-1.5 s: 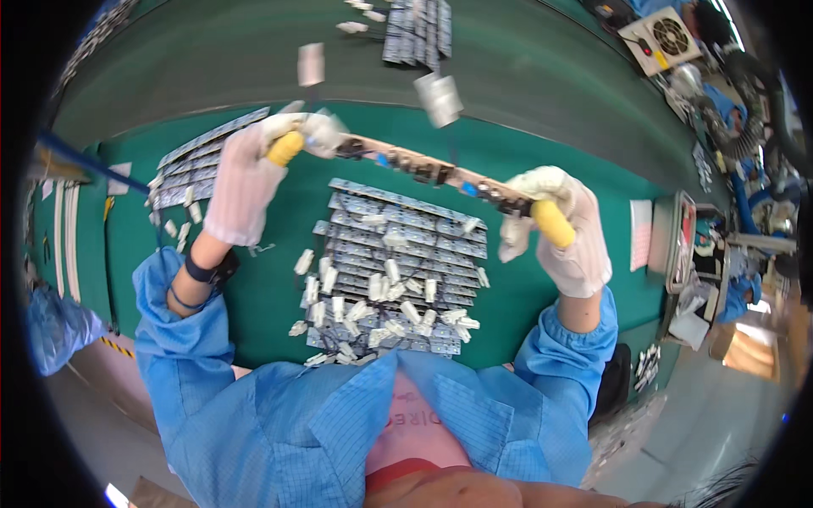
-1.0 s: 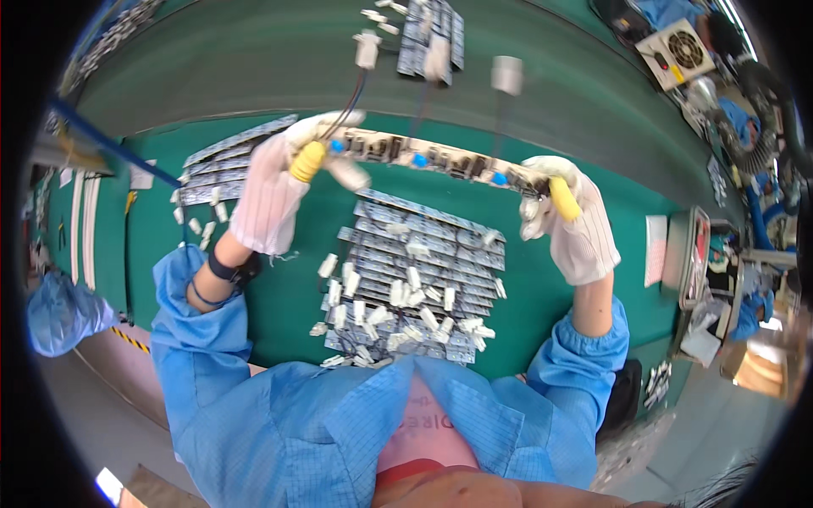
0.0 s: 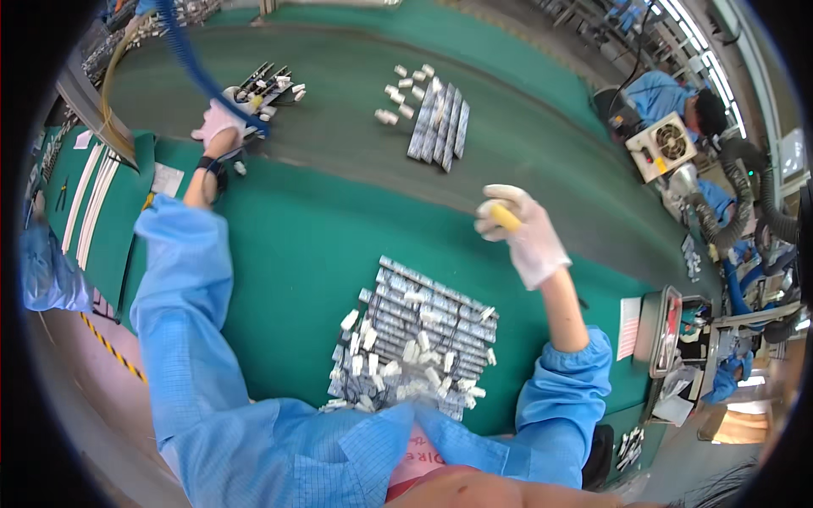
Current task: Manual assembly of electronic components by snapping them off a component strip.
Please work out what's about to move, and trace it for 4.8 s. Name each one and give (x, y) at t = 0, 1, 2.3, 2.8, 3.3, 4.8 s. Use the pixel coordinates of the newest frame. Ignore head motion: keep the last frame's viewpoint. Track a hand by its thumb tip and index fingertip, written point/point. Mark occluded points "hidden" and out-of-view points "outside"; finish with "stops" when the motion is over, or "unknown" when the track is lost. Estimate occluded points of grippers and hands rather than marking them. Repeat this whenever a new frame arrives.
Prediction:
bunch of LED circuit strips: (438, 123) (440, 209) hidden hidden hidden hidden
long LED circuit strip with wired plugs: (440, 286) (473, 309) (467, 273) (464, 267) (460, 265) (457, 262)
left hand: (250, 94)/(240, 84) (408, 292)/(416, 272) (398, 296)/(405, 243) (389, 290)/(397, 231) (391, 275)/(394, 232) (359, 218)/(365, 196)
right hand: (494, 205)/(488, 192) (476, 242)/(458, 228) (556, 276)/(542, 257) (556, 281)/(546, 260) (562, 292)/(541, 262) (547, 314)/(534, 268)

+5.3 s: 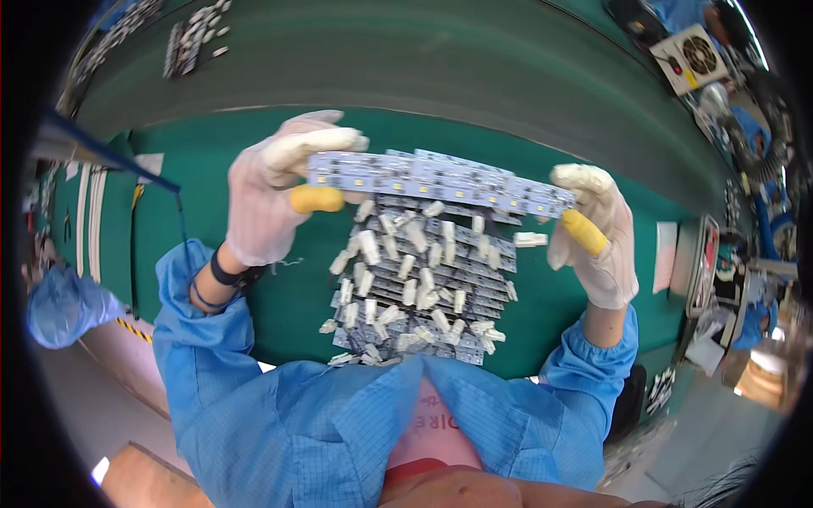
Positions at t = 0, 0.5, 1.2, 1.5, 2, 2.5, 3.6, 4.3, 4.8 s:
long LED circuit strip with wired plugs: (442, 182) (421, 168) (422, 175) (447, 178) (457, 173) (431, 172) (453, 167) (252, 150) (252, 150)
short LED circuit strip with wired plugs: (464, 163) (464, 163) (464, 163) (464, 163) (464, 163) (464, 163) hidden (476, 180) (462, 194)
left hand: (348, 201)/(352, 134) (354, 165)/(353, 122) (354, 196)/(354, 126) (340, 142)/(347, 110) (338, 135)/(336, 102) (345, 196)/(361, 144) (331, 169)/(348, 135) (262, 139)/(268, 106) (403, 225)/(408, 166)
right hand: (568, 213)/(556, 172) (567, 216)/(554, 172) (574, 210)/(560, 168) (566, 236)/(551, 184) (568, 243)/(541, 181) (562, 170)/(539, 163) (568, 176)/(534, 188) (536, 173)/(539, 151) (534, 195)/(527, 169)

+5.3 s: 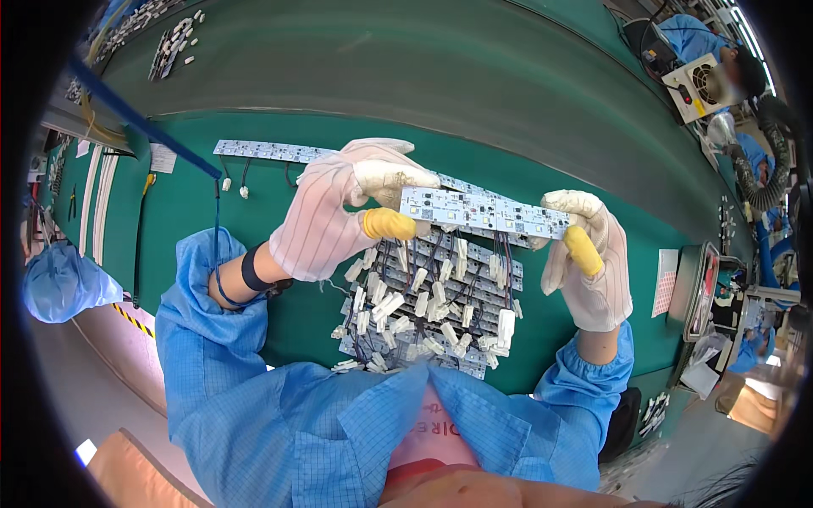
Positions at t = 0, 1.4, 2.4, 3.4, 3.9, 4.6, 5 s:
short LED circuit strip with wired plugs: (484, 212) (484, 211) (490, 200) (457, 208) (257, 139) stops
long LED circuit strip with wired plugs: (464, 185) (464, 185) hidden hidden (473, 189) (475, 204) (477, 198)
left hand: (413, 248)/(424, 172) (419, 244)/(422, 171) (416, 211)/(431, 163) (397, 180)/(415, 151) (248, 122)/(243, 95) (385, 225)/(390, 169) (387, 240)/(386, 165)
right hand: (571, 230)/(550, 194) (557, 228)/(543, 196) (559, 207)/(535, 186) (524, 263)/(523, 187) (525, 220)/(520, 193) (564, 234)/(570, 169) (615, 222)/(581, 186)

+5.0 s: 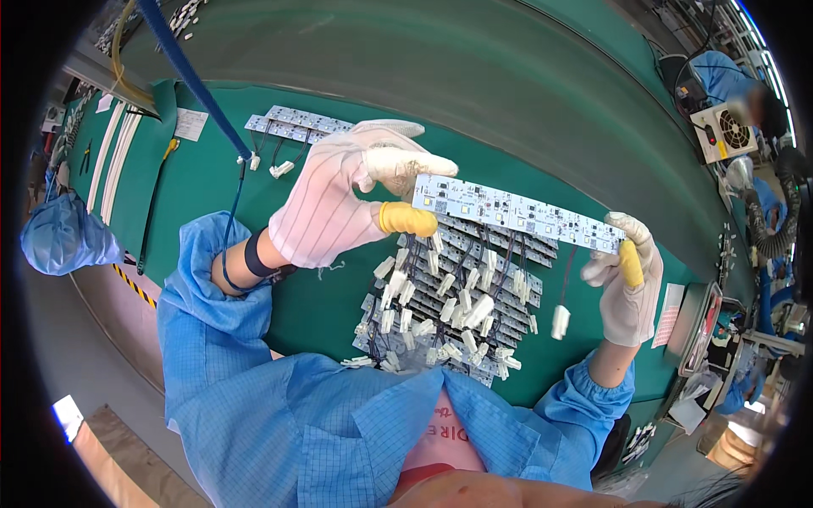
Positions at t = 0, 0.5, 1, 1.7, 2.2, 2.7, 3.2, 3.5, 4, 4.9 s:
long LED circuit strip with wired plugs: (523, 213) (521, 210) (529, 215) (519, 214) (523, 211) (518, 205) (523, 212) (517, 205) (522, 200) (522, 194)
left hand: (434, 242)/(437, 167) (418, 221)/(431, 147) (422, 204)/(427, 134) (413, 155)/(416, 128) (419, 207)/(438, 144) (414, 168)/(413, 120) (425, 218)/(438, 144) (397, 148)/(415, 114) (413, 171)/(418, 119) (397, 148)/(426, 123)
right hand: (642, 254)/(611, 215) (625, 255)/(611, 225) (636, 278)/(610, 227) (620, 289)/(609, 235) (618, 249)/(602, 220) (612, 273)/(599, 232) (615, 242)/(601, 218) (622, 283)/(589, 227) (611, 243)/(596, 210) (616, 250)/(578, 234)

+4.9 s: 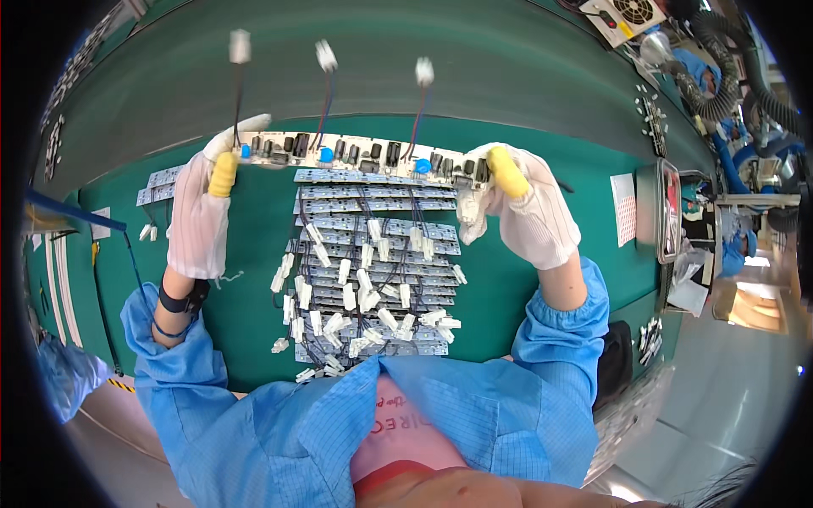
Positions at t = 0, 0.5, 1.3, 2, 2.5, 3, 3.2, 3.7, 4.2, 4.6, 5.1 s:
long LED circuit strip with wired plugs: (362, 155) (304, 159) (167, 165) stops
long LED circuit strip with wired plugs: (375, 178) (375, 178) (370, 186) (365, 174) (358, 179) (361, 180) (368, 174) (366, 169) (344, 177) (331, 166) (341, 163)
left hand: (245, 166)/(263, 129) (201, 172)/(280, 118) (220, 192)/(273, 113) (290, 225)/(277, 165) (285, 218)/(272, 162) (243, 195)/(245, 142) (234, 177)/(239, 126) (240, 171)/(246, 130) (284, 227)/(267, 155) (250, 165)/(249, 122) (261, 174)/(261, 127)
right hand: (503, 167)/(461, 166) (493, 150)/(458, 132) (496, 176)/(487, 159) (512, 163)/(486, 135) (538, 204)/(487, 143) (494, 187)/(476, 152) (517, 201)/(475, 152) (516, 202)/(478, 147) (515, 182)/(481, 130) (492, 188)/(468, 145) (501, 178)/(480, 142)

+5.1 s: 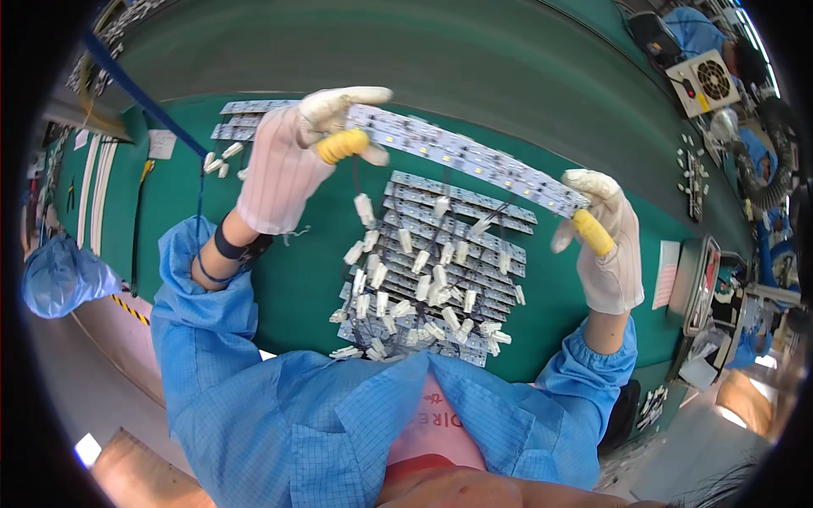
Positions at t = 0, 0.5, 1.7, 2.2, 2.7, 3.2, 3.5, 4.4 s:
long LED circuit strip with wired plugs: (470, 156) (508, 166) (509, 156) (467, 154) (303, 93) (254, 130) stops
left hand: (369, 142)/(375, 100) (352, 115)/(358, 88) (359, 124)/(375, 97) (348, 111)/(372, 99) (257, 99)/(277, 89) (318, 151)/(355, 119) (380, 196)/(407, 135) (380, 209)/(382, 135)
right hand: (592, 212)/(570, 175) (598, 245)/(558, 176) (603, 206)/(554, 190) (559, 211)/(547, 166) (559, 201)/(548, 162) (527, 221)/(526, 197) (575, 217)/(581, 185) (614, 237)/(579, 179)

